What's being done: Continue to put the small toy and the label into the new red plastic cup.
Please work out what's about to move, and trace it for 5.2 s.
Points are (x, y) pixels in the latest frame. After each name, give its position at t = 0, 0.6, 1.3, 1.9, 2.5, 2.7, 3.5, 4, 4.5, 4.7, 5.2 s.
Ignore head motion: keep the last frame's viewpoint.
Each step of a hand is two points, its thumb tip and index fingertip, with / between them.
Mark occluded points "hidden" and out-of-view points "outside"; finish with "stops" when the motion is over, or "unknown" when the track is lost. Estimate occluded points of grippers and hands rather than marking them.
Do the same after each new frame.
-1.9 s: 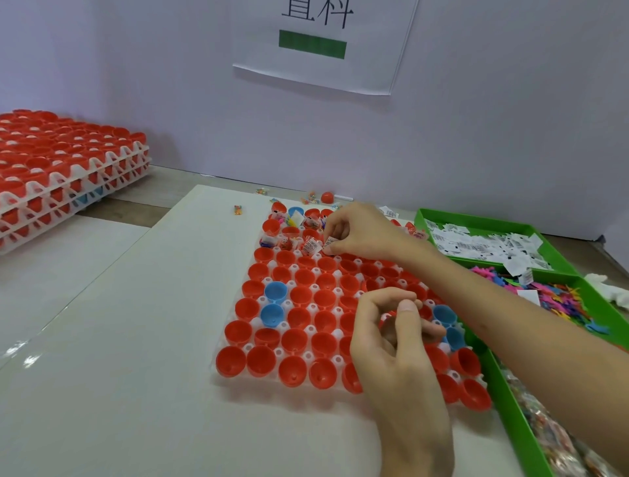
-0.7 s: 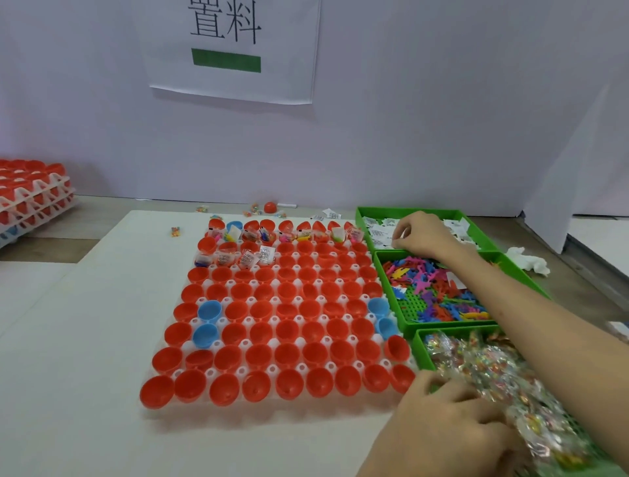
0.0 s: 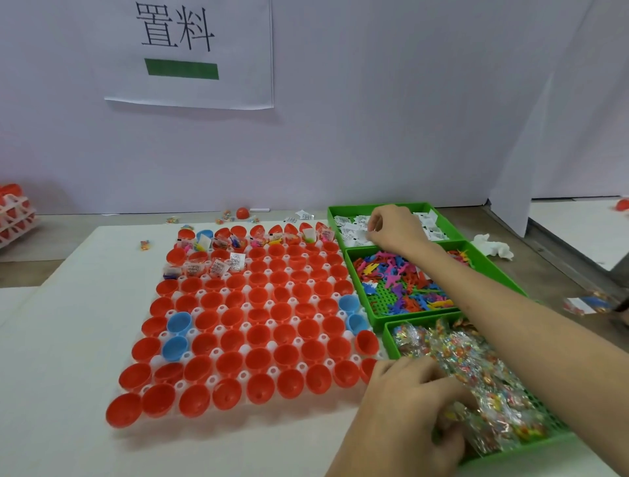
white printed label: hidden hidden (394, 277) (397, 298) (386, 297) (382, 300) (388, 277) (365, 300) (360, 309) (358, 308) (351, 316)
small purple toy: hidden hidden hidden hidden hidden hidden (367, 307) (362, 319) (349, 315) hidden hidden
clear packet of colorful bits: hidden hidden (403, 349) (414, 338) (413, 338) (412, 339) (366, 327) (360, 325) (356, 328) (354, 329) (350, 332)

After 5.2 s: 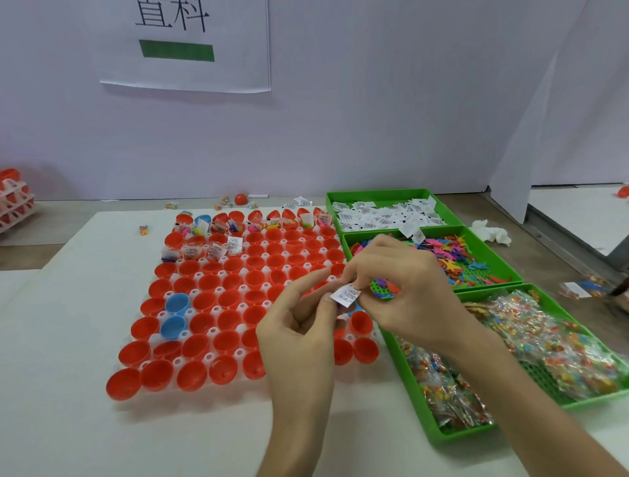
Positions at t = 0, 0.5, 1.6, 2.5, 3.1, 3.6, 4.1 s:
white printed label: (345, 295) (335, 296) (345, 289) (356, 275) (337, 278) (289, 227) (260, 247)
small purple toy: hidden hidden hidden (342, 274) (321, 278) hidden hidden
left hand: (330, 293)/(330, 266) (326, 293)/(332, 267) (335, 285)/(328, 274) (357, 288)/(350, 261) (331, 285)/(328, 268) (363, 308)/(372, 302) (364, 317)/(374, 317)
right hand: (357, 286)/(362, 289) (364, 290)/(350, 293) (337, 301)/(340, 277) (352, 279)/(355, 274) (338, 283)/(331, 270) (289, 225)/(287, 218) (254, 243)/(252, 241)

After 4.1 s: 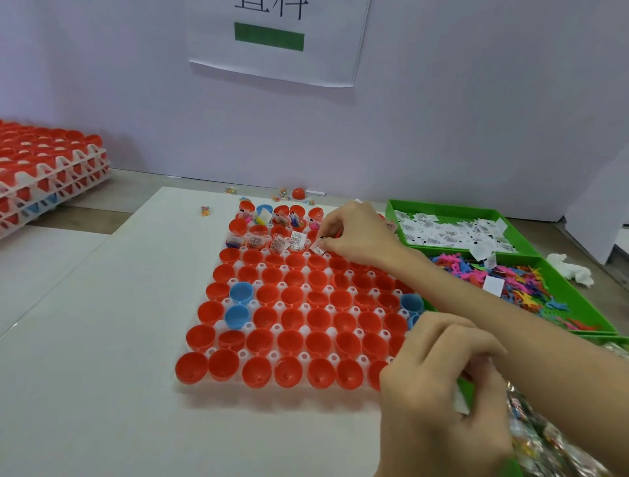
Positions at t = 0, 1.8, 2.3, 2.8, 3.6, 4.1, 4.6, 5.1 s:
white printed label: hidden hidden hidden hidden (481, 214) (491, 221) (488, 226) (491, 298)
clear packet of colorful bits: hidden hidden hidden hidden (528, 387) (514, 368) (495, 351) (449, 311)

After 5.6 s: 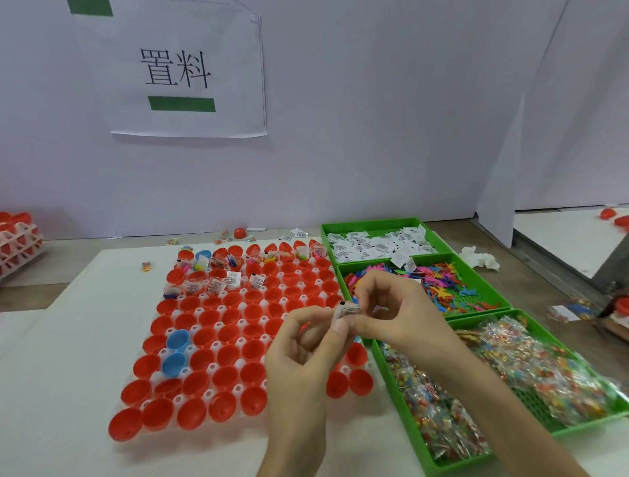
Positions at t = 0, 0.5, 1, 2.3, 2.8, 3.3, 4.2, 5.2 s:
white printed label: (347, 311) (344, 324) (347, 326) (360, 345) (361, 343) (345, 338) (331, 318) (293, 287)
small yellow toy: hidden hidden hidden (364, 334) (358, 334) (343, 325) (331, 326) (296, 293)
clear packet of colorful bits: (348, 321) (351, 332) (354, 335) hidden hidden hidden hidden hidden
left hand: (347, 325)/(339, 314) (339, 326)/(328, 319) (346, 329)/(337, 323) (349, 337)/(357, 334) (350, 333)/(359, 323) (333, 324)/(336, 318) (321, 319)/(328, 316) (287, 314)/(272, 307)
right hand: (337, 321)/(361, 312) (438, 282)/(431, 282) (407, 307)/(395, 300) (357, 316)/(363, 307) (351, 313)/(352, 306) (343, 316)/(345, 309) (333, 319)/(329, 311) (295, 286)/(294, 281)

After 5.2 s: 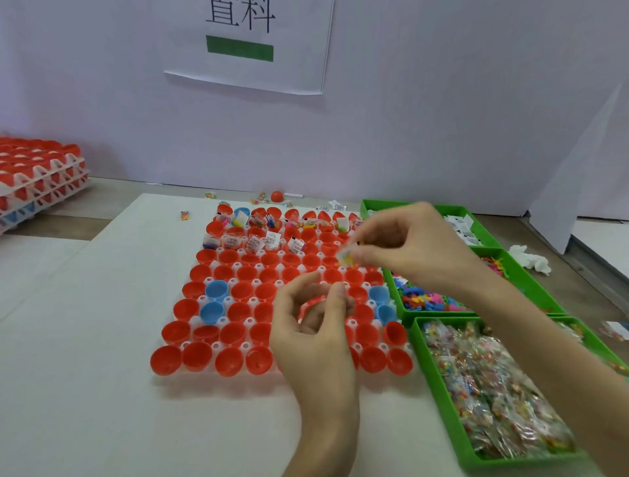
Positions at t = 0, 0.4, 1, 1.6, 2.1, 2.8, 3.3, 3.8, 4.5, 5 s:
white printed label: (345, 254) (310, 235) hidden hidden (315, 245) stops
white printed label: hidden hidden hidden hidden hidden (438, 215) (472, 224) (407, 273) (344, 292) (355, 285)
small yellow toy: (347, 261) (311, 242) hidden hidden (317, 247) stops
clear packet of colorful bits: hidden hidden hidden hidden hidden hidden (486, 371) (379, 303) hidden hidden
left hand: (339, 280)/(325, 270) (337, 284)/(333, 280) unknown
right hand: (347, 253)/(347, 248) (311, 232)/(307, 230) unknown

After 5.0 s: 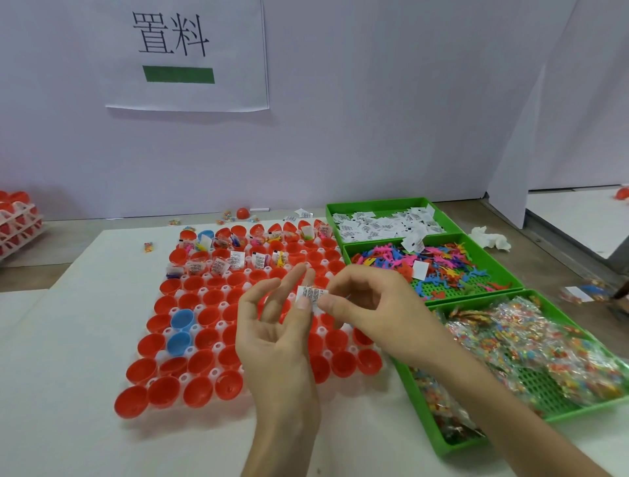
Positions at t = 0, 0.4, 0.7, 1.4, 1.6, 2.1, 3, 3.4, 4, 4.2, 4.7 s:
white printed label: (312, 295) (343, 297) (346, 301) (350, 306) (346, 304) (338, 309) (343, 295) (348, 292) (301, 242) (299, 247) (294, 258)
small pink toy: hidden hidden hidden (401, 272) (378, 272) (347, 307) (347, 292) (351, 291) (304, 245) (301, 246) hidden
left hand: (306, 296)/(283, 277) (328, 291)/(327, 267) (334, 295)/(344, 285) (337, 298)/(347, 291) (333, 295)/(341, 285) (332, 301)/(346, 293) (342, 305)/(342, 283) (348, 302)/(345, 282) (356, 311)/(367, 301) (353, 310)/(365, 303) (350, 311)/(362, 304)
right hand: (316, 298)/(324, 297) (338, 303)/(345, 300) (381, 260)/(375, 263) (403, 270)/(396, 267) (381, 274)/(377, 258) (352, 306)/(347, 300) (346, 298)/(342, 283) (351, 296)/(348, 288) (299, 236)/(300, 234) (299, 242)/(296, 241) (290, 259)/(290, 255)

